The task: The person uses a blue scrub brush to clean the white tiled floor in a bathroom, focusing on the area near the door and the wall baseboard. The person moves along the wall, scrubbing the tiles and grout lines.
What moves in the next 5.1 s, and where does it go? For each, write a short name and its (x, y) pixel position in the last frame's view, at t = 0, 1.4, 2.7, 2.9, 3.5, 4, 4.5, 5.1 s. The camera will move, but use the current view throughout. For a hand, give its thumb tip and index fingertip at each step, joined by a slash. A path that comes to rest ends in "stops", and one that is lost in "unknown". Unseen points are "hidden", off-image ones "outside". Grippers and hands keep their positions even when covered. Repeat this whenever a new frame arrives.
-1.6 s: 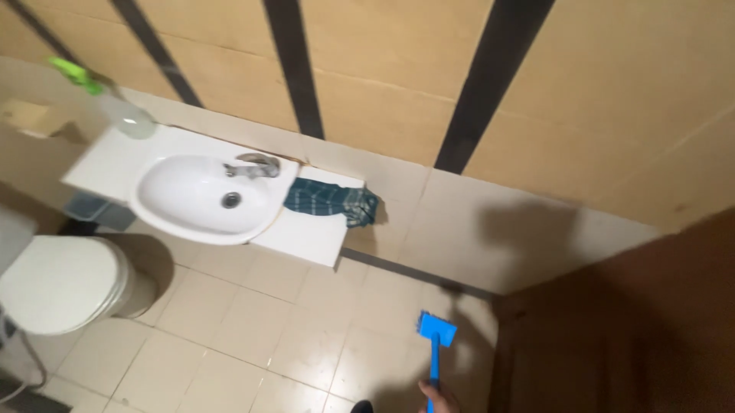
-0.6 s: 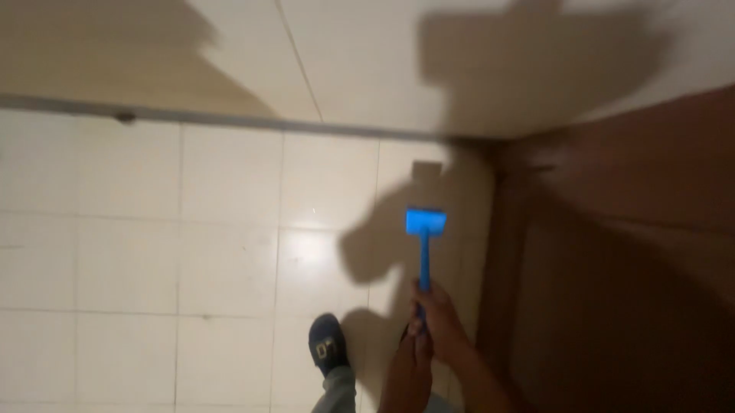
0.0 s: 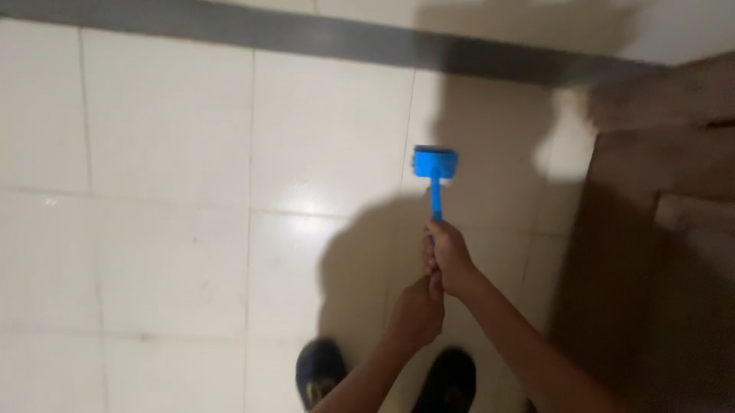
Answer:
blue scrub brush: (436, 197) (448, 255) (501, 277) (515, 288) (538, 307) (533, 311) (513, 314) (486, 298)
left hand: (440, 280)/(439, 286) (465, 314)/(471, 332) (488, 329)/(492, 344) (497, 338)/(502, 354) (523, 364)/(522, 379) (513, 373)/(513, 382) (503, 368)/(506, 388) (476, 350)/(483, 370)
right hand: (431, 218)/(426, 228) (449, 260)/(448, 270) (486, 284)/(482, 295) (503, 297)/(499, 309) (521, 325)/(519, 331) (515, 321)/(511, 332) (495, 327)/(496, 331) (463, 322)/(466, 328)

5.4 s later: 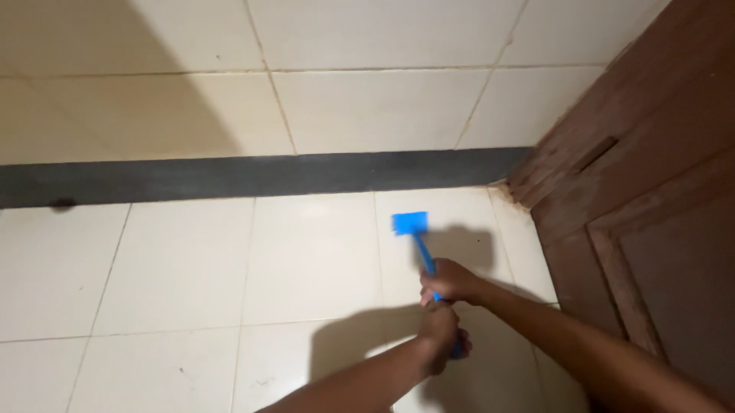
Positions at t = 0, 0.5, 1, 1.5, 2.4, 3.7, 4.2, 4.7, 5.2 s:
blue scrub brush: (425, 255) (406, 256) (436, 258) (435, 261) (434, 269) (437, 273) (443, 270) (445, 266) (451, 265)
left hand: (441, 304)/(453, 317) (432, 312)/(441, 318) (445, 318)/(446, 331) (446, 322)/(453, 335) (449, 338)/(458, 353) (435, 404)/(435, 408) unknown
right hand: (418, 280)/(422, 287) (404, 285)/(407, 280) (418, 279)/(420, 286) (419, 284)/(420, 284) (424, 289)/(438, 300) (435, 298)/(443, 306) (440, 297)/(449, 304) (449, 293)/(453, 298) (448, 299)/(456, 306)

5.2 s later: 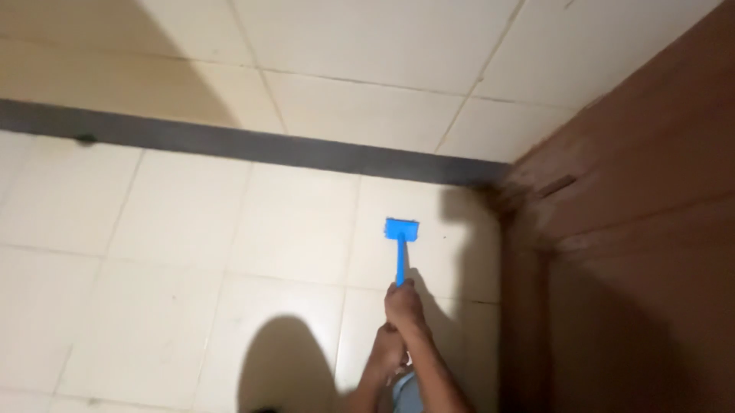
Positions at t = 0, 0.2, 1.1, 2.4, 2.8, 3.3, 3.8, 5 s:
blue scrub brush: (401, 263) (394, 272) (398, 281) (420, 282) (441, 286) (437, 285) (424, 289) (387, 293)
left hand: (407, 331)/(414, 341) (395, 335)/(403, 346) (389, 340)/(403, 354) (416, 357)/(425, 362) (423, 360)/(430, 363) (428, 365)/(435, 367) (413, 366)/(419, 361) (382, 378)/(389, 371)
right hand: (393, 289)/(400, 294) (388, 292)/(396, 296) (388, 303)/(389, 296) (416, 304)/(424, 290) (426, 304)/(432, 289) (432, 305)/(436, 293) (419, 307)/(422, 290) (374, 315)/(386, 288)

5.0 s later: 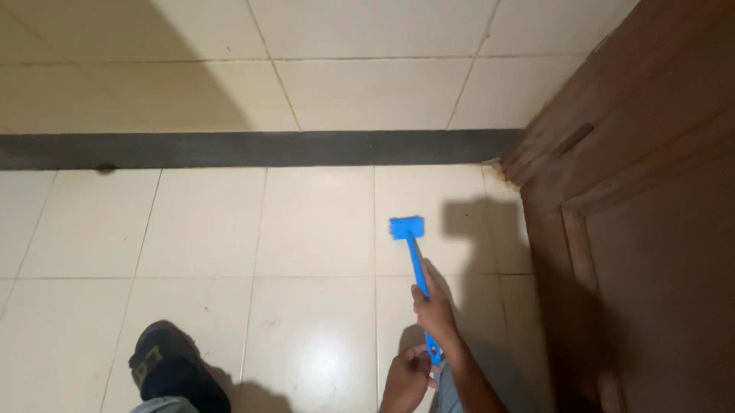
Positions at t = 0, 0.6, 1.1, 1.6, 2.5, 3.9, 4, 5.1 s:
blue scrub brush: (418, 268) (418, 277) (443, 281) (474, 283) (452, 280) (421, 284) (436, 285) (434, 286)
left hand: (424, 357)/(430, 350) (417, 343)/(438, 354) (445, 352)/(454, 357) (466, 361)/(472, 369) (452, 364)/(456, 376) (427, 364)/(432, 371) (429, 362)/(434, 372) (444, 365)/(449, 375)
right hand: (407, 290)/(416, 263) (413, 300)/(424, 275) (440, 296)/(453, 271) (464, 297)/(472, 280) (450, 300)/(462, 277) (413, 307)/(425, 277) (424, 304)/(439, 278) (436, 306)/(452, 278)

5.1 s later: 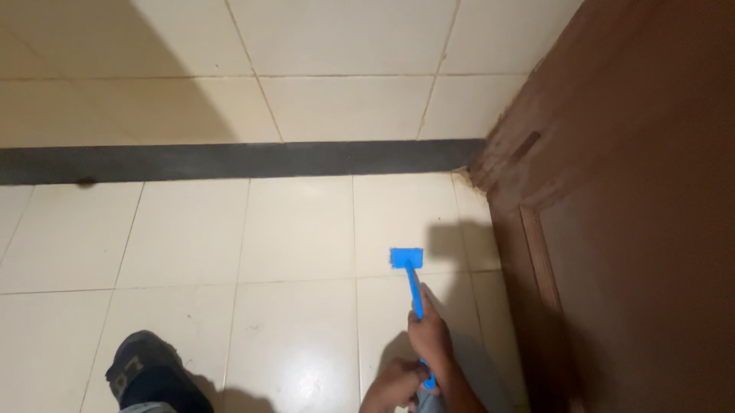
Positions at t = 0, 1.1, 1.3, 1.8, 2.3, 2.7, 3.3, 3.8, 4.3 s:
blue scrub brush: (415, 291) (440, 302) (439, 308) (467, 319) (439, 320) (405, 322) (369, 324) (375, 336) (397, 336)
left hand: (426, 367)/(432, 377) (431, 387)/(435, 396) (444, 387)/(446, 408) (451, 394)/(453, 411) (449, 406)/outside outside outside outside outside
right hand: (417, 310)/(431, 284) (424, 318)/(433, 295) (439, 323)/(448, 302) (453, 331)/(467, 308) (440, 338)/(451, 311) (396, 348)/(409, 312) (360, 353)/(375, 314) (377, 355)/(388, 318) (390, 365)/(398, 321)

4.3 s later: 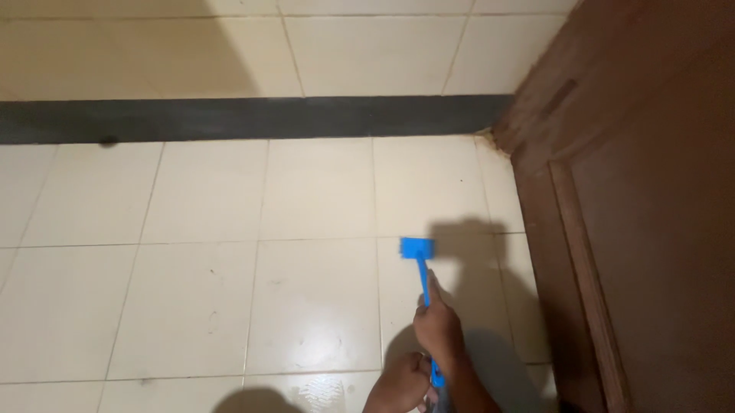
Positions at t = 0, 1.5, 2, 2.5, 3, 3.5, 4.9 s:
blue scrub brush: (425, 282) (419, 281) (411, 292) (404, 303) (401, 302) (399, 297) (454, 307)
right hand: (418, 308)/(426, 268) (417, 320)/(430, 288) (405, 329)/(418, 300) (397, 335)/(418, 303) (386, 326)/(381, 326) (391, 323)/(391, 316) (441, 323)/(435, 328)

